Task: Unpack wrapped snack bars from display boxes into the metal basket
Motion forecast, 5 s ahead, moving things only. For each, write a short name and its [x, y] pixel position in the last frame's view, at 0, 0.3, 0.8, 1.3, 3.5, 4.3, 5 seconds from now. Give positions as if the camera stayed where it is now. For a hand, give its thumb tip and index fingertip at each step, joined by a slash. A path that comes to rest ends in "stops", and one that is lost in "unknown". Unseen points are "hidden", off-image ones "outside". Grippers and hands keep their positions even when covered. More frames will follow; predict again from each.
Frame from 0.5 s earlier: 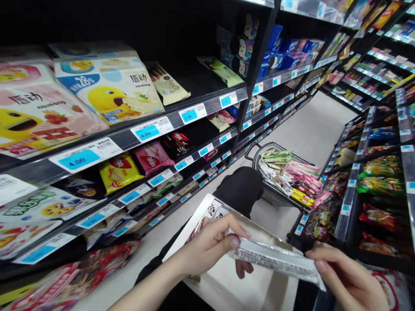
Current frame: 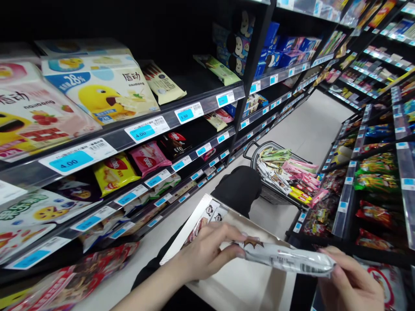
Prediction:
white wrapped snack bar: [285, 258] [288, 259] [277, 252] [282, 256] [284, 274] [273, 252] [260, 241]
left hand: [242, 253]/[244, 244] [243, 244]/[238, 244] [233, 225]/[229, 232] [240, 224]/[228, 240] [251, 276]/[264, 281] [244, 246]/[248, 259] [234, 224]/[216, 222]
right hand: [326, 266]/[319, 259] [331, 272]/[330, 269] [323, 263]/[315, 275] unknown

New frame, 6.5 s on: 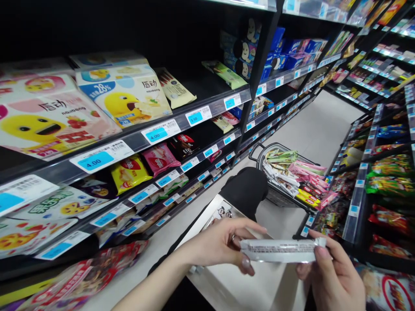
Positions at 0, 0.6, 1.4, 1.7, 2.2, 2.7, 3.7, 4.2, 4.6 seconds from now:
white wrapped snack bar: [283, 251] [274, 252] [290, 231] [304, 185] hidden hidden hidden hidden hidden
white wrapped snack bar: hidden hidden hidden hidden hidden hidden [211, 182] [230, 179] [249, 181]
white cardboard display box: [240, 268] [240, 268] [240, 268] [241, 262] [242, 254] [233, 250] [252, 190] [249, 211] [272, 175]
left hand: [259, 277]/[268, 237] [251, 281]/[271, 256] [253, 238]/[247, 245] [233, 220]/[233, 218] [225, 222]/[231, 216] [214, 230]/[233, 214] [218, 148]/[215, 145] [231, 147]/[229, 152] [247, 136]/[244, 152]
right hand: [315, 248]/[308, 235] [300, 248]/[296, 227] [317, 238]/[313, 231] [319, 188]/[317, 192] [294, 189]/[293, 191] [273, 229]/[268, 225] [276, 212]/[274, 204] [277, 220]/[284, 218] [269, 198]/[269, 191]

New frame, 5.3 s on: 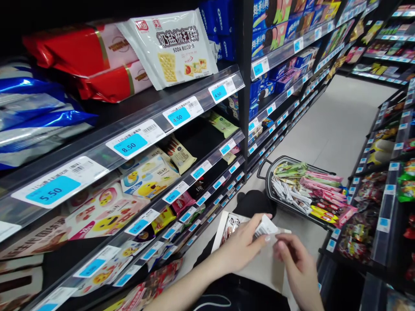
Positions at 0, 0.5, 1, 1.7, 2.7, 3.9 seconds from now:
white wrapped snack bar: [267, 230] [273, 247] [277, 245] [276, 252] [280, 242] [270, 255]
left hand: [267, 238]/[271, 220] [275, 255]/[277, 246] [275, 247]/[277, 242] [274, 253]/[278, 256] [274, 252]/[279, 240] [246, 271]/[263, 247]
right hand: [276, 244]/[272, 243] [282, 243]/[281, 256] [283, 245]/[279, 257] [283, 255]/[276, 264] [277, 244]/[279, 237] [290, 240]/[288, 250]

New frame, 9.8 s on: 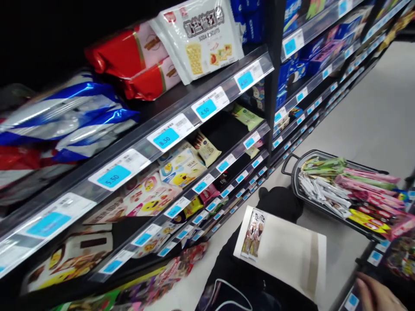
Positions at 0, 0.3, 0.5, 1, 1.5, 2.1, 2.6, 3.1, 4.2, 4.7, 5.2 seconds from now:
white wrapped snack bar: [257, 237] [257, 237] [257, 234] [257, 235] [262, 248] [286, 248] [285, 253] [293, 257] [291, 238] [284, 266] [284, 250]

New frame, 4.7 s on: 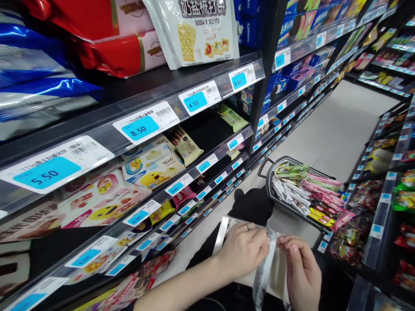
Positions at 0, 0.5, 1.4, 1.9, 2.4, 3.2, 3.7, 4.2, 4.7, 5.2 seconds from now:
white wrapped snack bar: [263, 268] [264, 252] [266, 266] [270, 252] [267, 260] [261, 264] [268, 254] [279, 248] [310, 197] hidden
white wrapped snack bar: [231, 238] [231, 238] [231, 238] [231, 238] [231, 238] [231, 238] [231, 238] [236, 239] [241, 241] [245, 242]
left hand: [266, 237]/[263, 247] [272, 243]/[266, 246] [273, 237]/[272, 246] [262, 269]/[266, 255] [259, 271]/[265, 258] [248, 302]/[257, 265] [244, 264]/[254, 246] [241, 241]/[238, 250] [230, 241]/[236, 226] [243, 249]/[247, 239]
right hand: [291, 246]/[283, 250] [278, 245]/[272, 251] [284, 240]/[278, 245] [289, 234]/[288, 233] [291, 236]/[289, 236] [281, 232]/[279, 237] [289, 239]/[280, 243] [307, 252]/[306, 263] [320, 194]/[319, 195] [312, 233]/[308, 237]

